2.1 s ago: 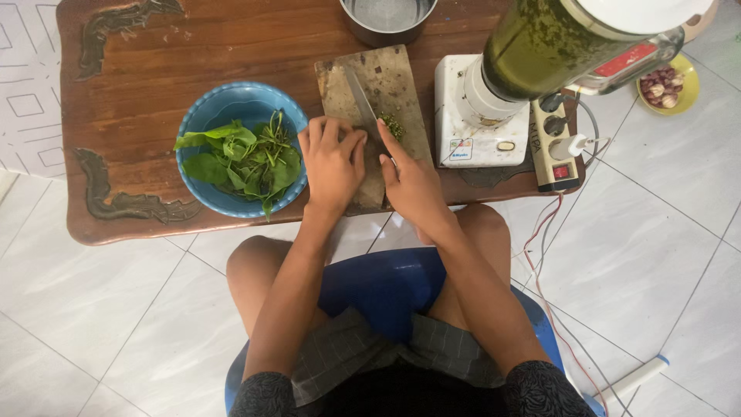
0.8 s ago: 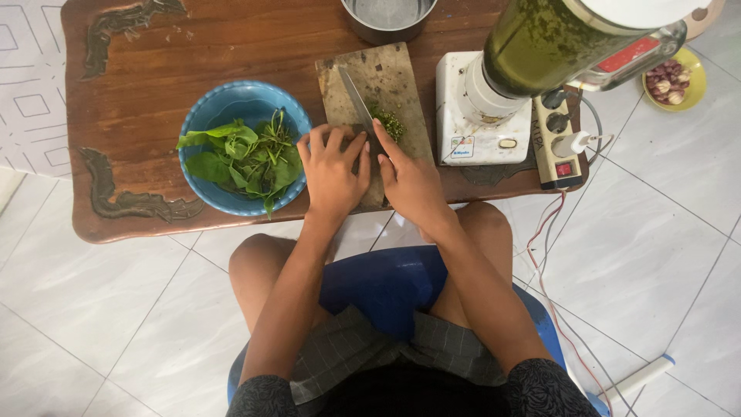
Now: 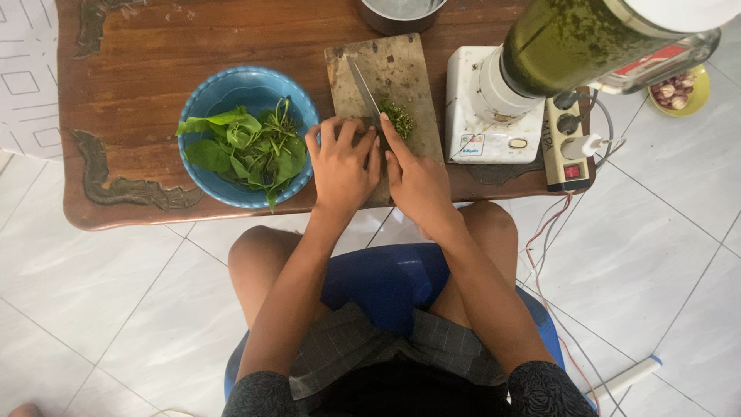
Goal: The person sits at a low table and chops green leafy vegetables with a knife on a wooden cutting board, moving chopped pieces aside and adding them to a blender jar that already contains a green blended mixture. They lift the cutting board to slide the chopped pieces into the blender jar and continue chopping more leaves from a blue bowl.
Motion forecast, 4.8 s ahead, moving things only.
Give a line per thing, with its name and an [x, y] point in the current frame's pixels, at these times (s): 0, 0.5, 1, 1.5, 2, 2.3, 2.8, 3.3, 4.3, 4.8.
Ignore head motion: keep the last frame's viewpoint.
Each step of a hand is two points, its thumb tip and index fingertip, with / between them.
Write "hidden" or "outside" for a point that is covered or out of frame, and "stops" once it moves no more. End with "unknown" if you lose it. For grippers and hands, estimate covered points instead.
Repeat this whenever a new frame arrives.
kitchen knife with white handle: [372, 107] [375, 102] [397, 104] [393, 103] [386, 109] [377, 111] [371, 109] [376, 122] [376, 115] [369, 108]
left hand: [377, 141]/[374, 132] [376, 142]/[376, 133] [369, 138]/[365, 133] [366, 139]/[359, 122] [376, 152]/[372, 134] [369, 149]/[367, 130] [368, 146]/[366, 131] [364, 143]/[365, 127] stops
right hand: [387, 156]/[384, 117] [388, 149]/[384, 107] [403, 146]/[409, 102] [402, 147]/[409, 103] [395, 154]/[398, 110] [392, 158]/[389, 117] [388, 163]/[382, 121] [395, 179]/[388, 136] [392, 162]/[388, 123] [387, 159]/[380, 116]

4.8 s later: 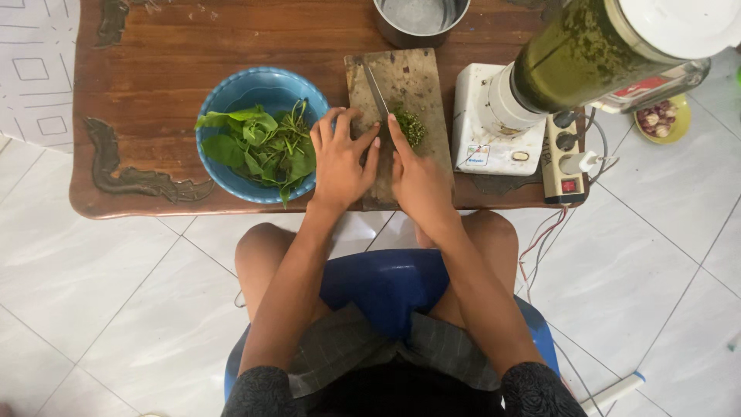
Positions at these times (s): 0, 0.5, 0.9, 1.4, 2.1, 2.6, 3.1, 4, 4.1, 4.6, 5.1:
kitchen knife with white handle: [383, 111] [396, 119] [403, 111] [410, 112] [418, 111] [419, 110] [326, 122] [274, 139] [303, 125] stops
white blender lid: [683, 20] [683, 20] [683, 20] [683, 20] [683, 20] [683, 20] [683, 20] [683, 20] [683, 20] [646, 16] [623, 31]
left hand: [376, 143]/[377, 127] [374, 139]/[367, 135] [412, 177]/[409, 135] [407, 176]/[408, 149] [377, 153]/[370, 154] [370, 150]/[364, 153] [245, 119]/[253, 105] [317, 137]/[325, 139] [421, 163]/[418, 165] [722, 61]/outside outside/[702, 28]
right hand: [397, 160]/[393, 119] [406, 145]/[413, 115] [411, 158]/[416, 117] [412, 158]/[419, 117] [418, 156]/[426, 114] [415, 158]/[431, 115] [343, 182]/[345, 140] [721, 136]/[695, 139] [737, 116]/[702, 121] [709, 74]/[632, 87] [700, 75]/[633, 106]

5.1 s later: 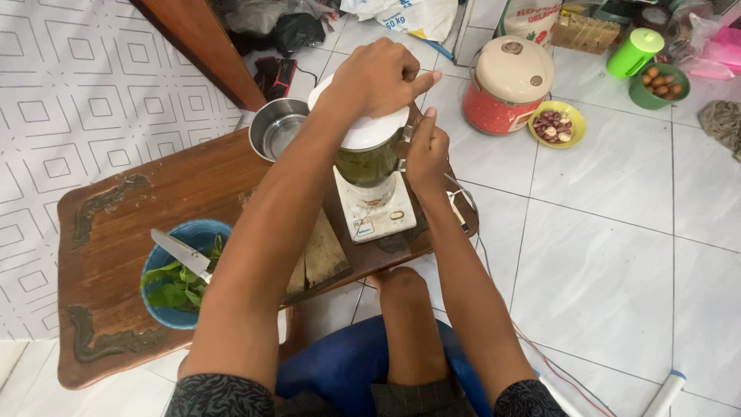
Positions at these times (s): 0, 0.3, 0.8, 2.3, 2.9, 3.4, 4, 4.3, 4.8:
white blender lid: [360, 111] [360, 111] [351, 110] [343, 114] [346, 115] [356, 117] [353, 118] [352, 118] [347, 107]
left hand: [433, 78]/[405, 89] [434, 71]/[413, 83] [435, 119]/[400, 114] [446, 111]/[398, 127] [452, 116]/[394, 127] [441, 92]/[401, 100] [443, 93]/[407, 101] [428, 114]/[395, 99] [380, 164]/[394, 112]
right hand: [431, 111]/[412, 144] [432, 113]/[413, 145] [431, 116]/[403, 136] [428, 122]/[407, 144] [421, 126]/[410, 153] [428, 117]/[394, 127] [425, 116]/[395, 140] [423, 117]/[390, 135] [421, 113]/[400, 146]

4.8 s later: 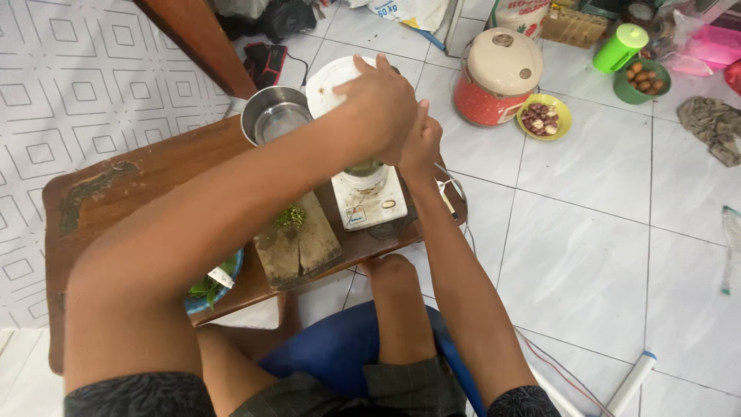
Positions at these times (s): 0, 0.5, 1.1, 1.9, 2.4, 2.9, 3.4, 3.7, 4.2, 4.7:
white blender lid: [351, 93] [352, 91] [361, 95] [359, 100] [356, 101] [359, 97] [362, 97] [351, 86] [352, 63] [275, 57]
left hand: [383, 151]/[398, 98] [375, 146]/[412, 101] [358, 144]/[394, 69] [437, 75]/[389, 81] [434, 69]/[398, 82] [420, 96]/[398, 69] [378, 147]/[395, 87] [375, 142]/[386, 85] [387, 86]/[385, 55] [246, 11]/[254, 14]
right hand: [424, 101]/[403, 134] [421, 101]/[404, 132] [425, 100]/[409, 133] [423, 102]/[398, 93] [422, 99]/[401, 133] [422, 101]/[396, 122] [425, 98]/[409, 131] [424, 98]/[405, 131] [424, 98]/[415, 132] [431, 97]/[415, 128]

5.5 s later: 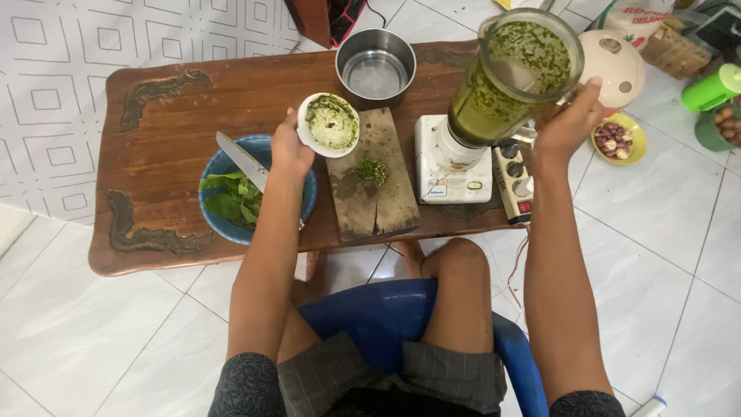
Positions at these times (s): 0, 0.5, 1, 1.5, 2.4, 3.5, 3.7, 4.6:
white blender lid: [329, 124] [287, 92] [297, 109] stops
left hand: [291, 109]/[306, 104] [253, 83]/[261, 74] [271, 62]/[281, 76] [357, 194]/[332, 176] [338, 193]/[338, 189] [335, 189]/[341, 185] [336, 191]/[341, 188] [339, 189]/[346, 201]
right hand: [603, 80]/[567, 93] [624, 74]/[586, 95] [619, 73]/[586, 94] [617, 83]/[596, 76] [342, 183]/[344, 174] [541, 57]/[546, 50] [541, 58]/[547, 55] [372, 197]/[398, 154]

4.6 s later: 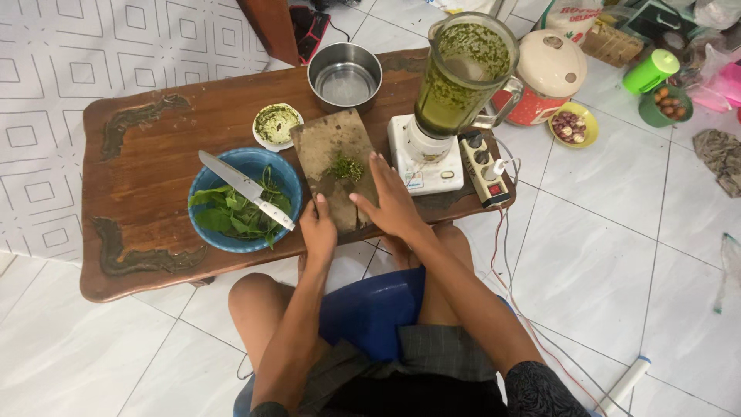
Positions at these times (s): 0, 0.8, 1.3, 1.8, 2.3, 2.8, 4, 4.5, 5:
wooden cutting board: [342, 173] [365, 64] [404, 50] [403, 54] [406, 50] [403, 53] stops
pile of chopped greens: [344, 169] [360, 40] [406, 37] [418, 47] [405, 40] [413, 49] [430, 58] [415, 55] [433, 60]
left hand: [320, 196]/[329, 208] [317, 81]/[331, 99] [356, 33]/[366, 67] [359, 38]/[363, 72] [361, 33]/[363, 73] [359, 34]/[362, 67] [354, 37]/[353, 78] stops
right hand: [353, 199]/[373, 155] [344, 79]/[337, 27] [421, 40]/[406, 26] [459, 55]/[454, 41] [428, 34]/[420, 16] [437, 60]/[424, 42] [441, 50]/[444, 43] [436, 49]/[412, 37] [474, 68]/[443, 51]

